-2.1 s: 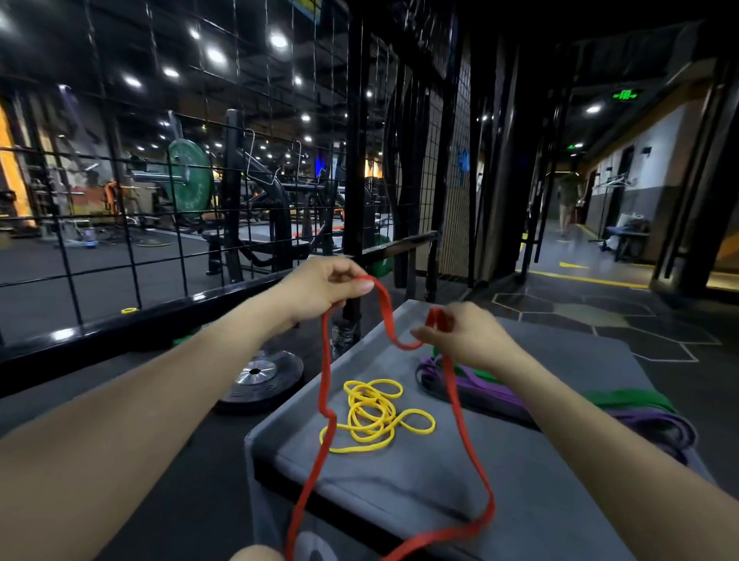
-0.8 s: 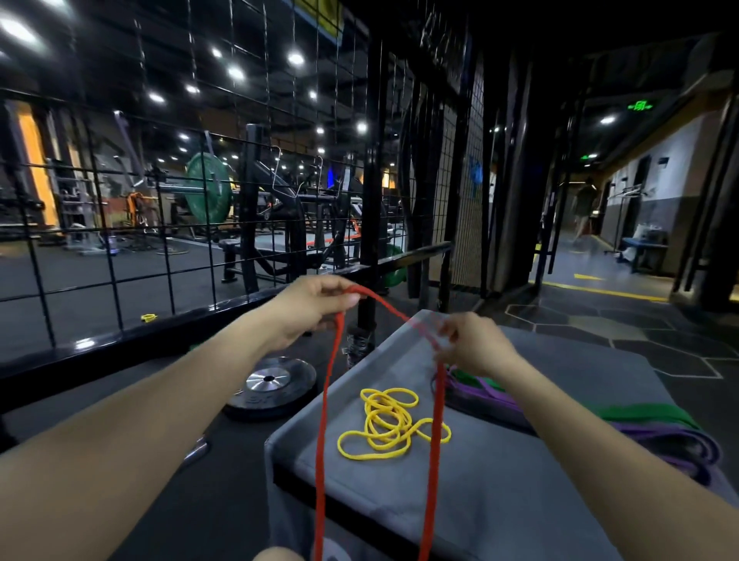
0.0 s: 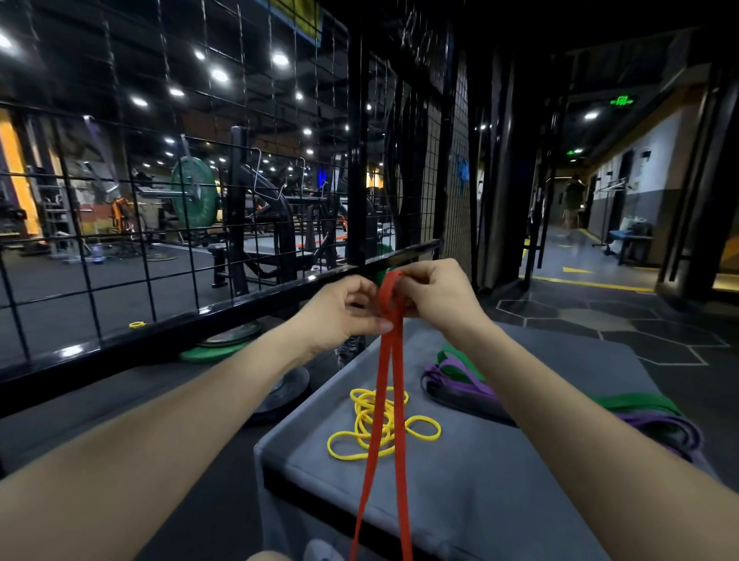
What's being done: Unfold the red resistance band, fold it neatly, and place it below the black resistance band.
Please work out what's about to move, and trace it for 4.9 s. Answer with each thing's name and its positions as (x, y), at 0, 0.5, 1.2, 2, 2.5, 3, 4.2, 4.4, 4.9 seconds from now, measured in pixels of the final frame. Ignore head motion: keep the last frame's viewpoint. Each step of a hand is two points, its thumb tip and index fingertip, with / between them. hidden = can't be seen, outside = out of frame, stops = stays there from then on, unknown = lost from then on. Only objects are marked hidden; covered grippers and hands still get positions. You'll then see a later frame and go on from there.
red resistance band: (393, 382) (384, 368) (413, 343) (437, 302) (478, 368) (470, 391) (469, 421) (497, 425) (483, 381)
left hand: (390, 331)/(384, 301) (379, 272)/(377, 256) (380, 209)/(378, 193) (274, 227)/(267, 221) (347, 308)/(339, 285) (411, 278)/(408, 293) (438, 282)/(439, 302) (416, 281)/(418, 304) (403, 251)/(419, 274)
right hand: (391, 280)/(381, 286) (379, 299)/(364, 287) (397, 295)/(391, 291) (450, 289)/(438, 321) (424, 301)/(433, 327) (446, 311)/(447, 339) (456, 307)/(452, 327) (448, 300)/(449, 317) (418, 249)/(433, 267)

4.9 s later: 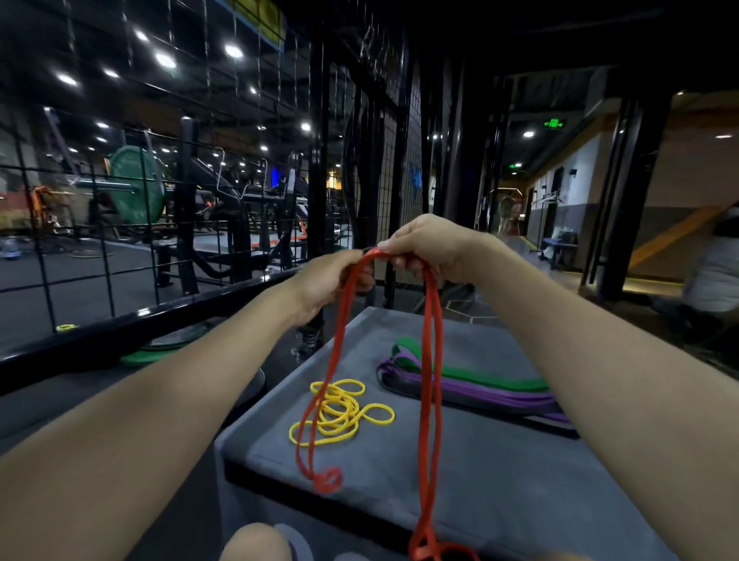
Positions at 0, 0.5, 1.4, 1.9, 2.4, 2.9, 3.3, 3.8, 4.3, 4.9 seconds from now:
red resistance band: (428, 359) (418, 382) (412, 373) (431, 375) (433, 341) (444, 360) (464, 352) (478, 411) (480, 423) (473, 420)
left hand: (363, 250)/(376, 270) (345, 244)/(345, 264) (393, 261)/(402, 282) (434, 293)/(435, 283) (429, 372)/(425, 370) (386, 378)/(387, 381) (400, 342)/(398, 342) (437, 409)/(435, 401) (445, 426)/(460, 415) (439, 407)/(445, 404)
right hand: (377, 248)/(388, 264) (397, 269)/(394, 287) (406, 232)/(407, 249) (416, 236)/(413, 251) (512, 228)/(504, 233) (567, 324)/(562, 321) (563, 365)/(556, 363) (582, 422)/(578, 418) (603, 452)/(594, 455) (608, 451)/(599, 448)

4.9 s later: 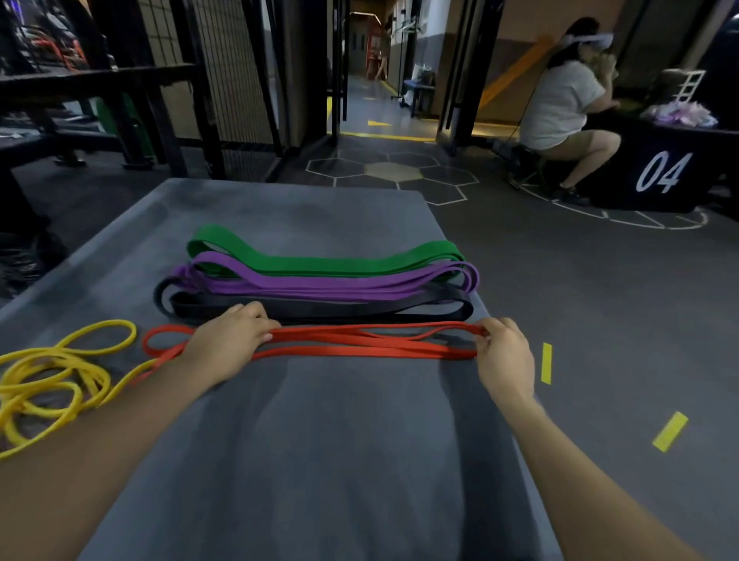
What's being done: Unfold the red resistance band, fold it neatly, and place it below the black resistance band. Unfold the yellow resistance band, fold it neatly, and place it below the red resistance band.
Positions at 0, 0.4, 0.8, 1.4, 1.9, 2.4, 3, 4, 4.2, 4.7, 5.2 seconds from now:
red resistance band: (323, 339) (320, 337) (313, 339) (314, 338) (310, 340) (325, 342) (327, 342) (370, 320) stops
yellow resistance band: (55, 379) (55, 379) (55, 379) (55, 379) (55, 379) (55, 379) (55, 379) (41, 396) (38, 395) outside outside
left hand: (272, 330)/(284, 321) (270, 336)/(281, 325) (269, 335)/(283, 320) (219, 325)/(205, 310) (202, 332)/(198, 297) (277, 340)/(290, 329) (267, 343)/(290, 315) (71, 442)/(51, 412) (53, 441)/(42, 409) outside outside
right hand: (491, 335)/(480, 332) (428, 319)/(423, 302) (318, 349)/(315, 333) (322, 355)/(319, 348) (323, 353)/(322, 348) (357, 363)/(369, 338) (381, 362)/(388, 340) (154, 366)/(138, 331) (162, 363)/(139, 334) (163, 365)/(143, 333) outside

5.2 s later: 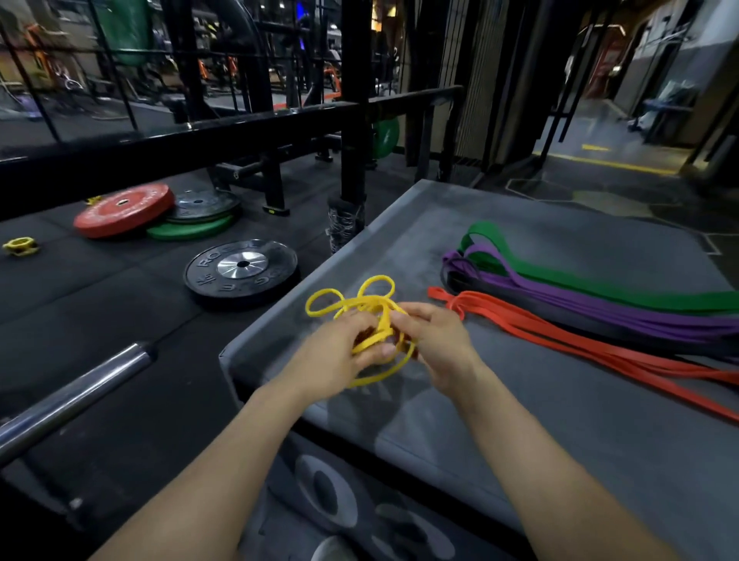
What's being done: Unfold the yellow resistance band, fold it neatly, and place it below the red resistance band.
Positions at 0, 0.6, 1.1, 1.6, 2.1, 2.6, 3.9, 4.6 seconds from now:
yellow resistance band: (369, 322) (452, 353) (500, 351) (508, 348) (494, 371) (469, 357) (533, 334) (559, 366)
left hand: (395, 347)/(385, 345) (349, 320)/(315, 309) (459, 354)/(446, 353) (412, 287)/(381, 290) (407, 281)/(421, 290) (347, 263)/(360, 272) (367, 264)/(375, 259) (394, 247)/(354, 263)
right hand: (389, 314)/(379, 314) (498, 349)/(484, 352) (536, 323)/(526, 313) (573, 284)/(581, 303) (558, 339)/(552, 341) (586, 346)/(572, 342) (641, 285)/(634, 288) (685, 305)/(693, 320)

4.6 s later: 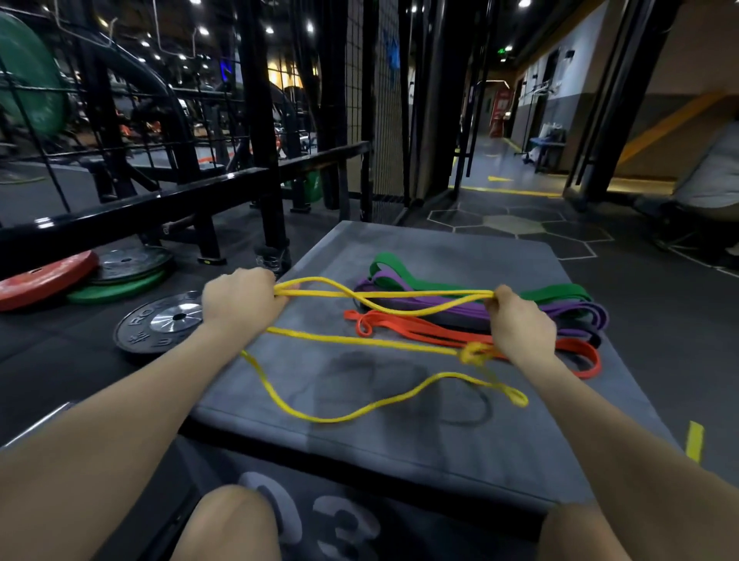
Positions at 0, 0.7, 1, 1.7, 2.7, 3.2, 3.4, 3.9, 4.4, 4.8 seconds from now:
yellow resistance band: (387, 341) (404, 384) (407, 348) (368, 266) (454, 393) (422, 389) (407, 387) (411, 386) (415, 377) (417, 377)
left hand: (293, 280)/(264, 296) (388, 226)/(379, 228) (376, 258)/(374, 247) (352, 280)/(329, 282) (440, 364)/(434, 361) (403, 365)/(398, 354) (369, 365)/(372, 355) (357, 395)/(361, 390) (362, 364)/(353, 363) (342, 365)/(338, 349)
right hand: (493, 296)/(502, 305) (368, 234)/(365, 239) (411, 160)/(397, 187) (523, 238)/(506, 246) (591, 395)/(589, 408) (470, 379)/(459, 363) (425, 377)/(412, 353) (445, 356)/(444, 351) (449, 367)/(452, 363) (446, 369)/(439, 356)

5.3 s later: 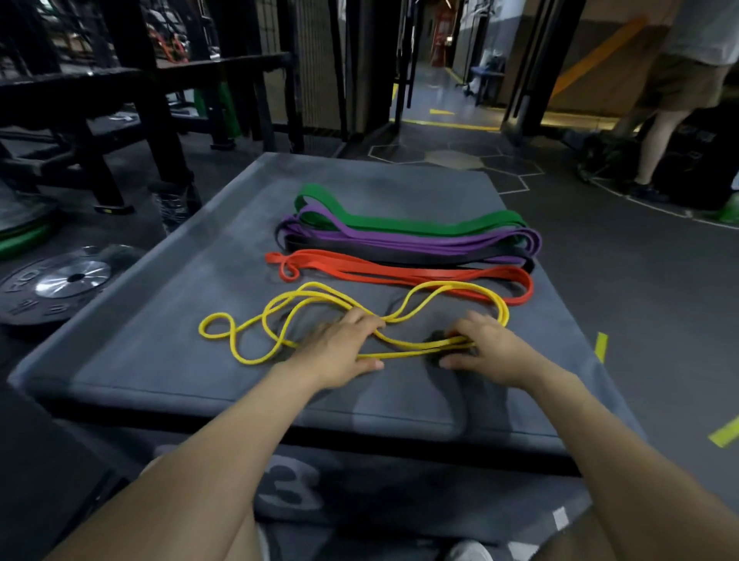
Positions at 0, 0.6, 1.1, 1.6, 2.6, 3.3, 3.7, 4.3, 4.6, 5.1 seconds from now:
yellow resistance band: (387, 326) (392, 320) (377, 320) (387, 326) (391, 338) (379, 247) (371, 222) (386, 274) (354, 202) (379, 194)
left hand: (382, 361)/(384, 321) (322, 334)/(332, 324) (302, 332)/(292, 311) (303, 334)/(310, 325) (283, 284)/(276, 284) outside outside (357, 94)/(365, 124) (248, 35)/(252, 70) (344, 79)/(340, 69)
right hand: (441, 360)/(451, 345) (531, 335)/(517, 333) (404, 346)/(404, 313) (345, 308)/(324, 290) (327, 279)/(331, 296) (305, 44)/(278, 78) (337, 196)/(356, 201) (339, 108)/(356, 131) (383, 182)/(399, 194) outside

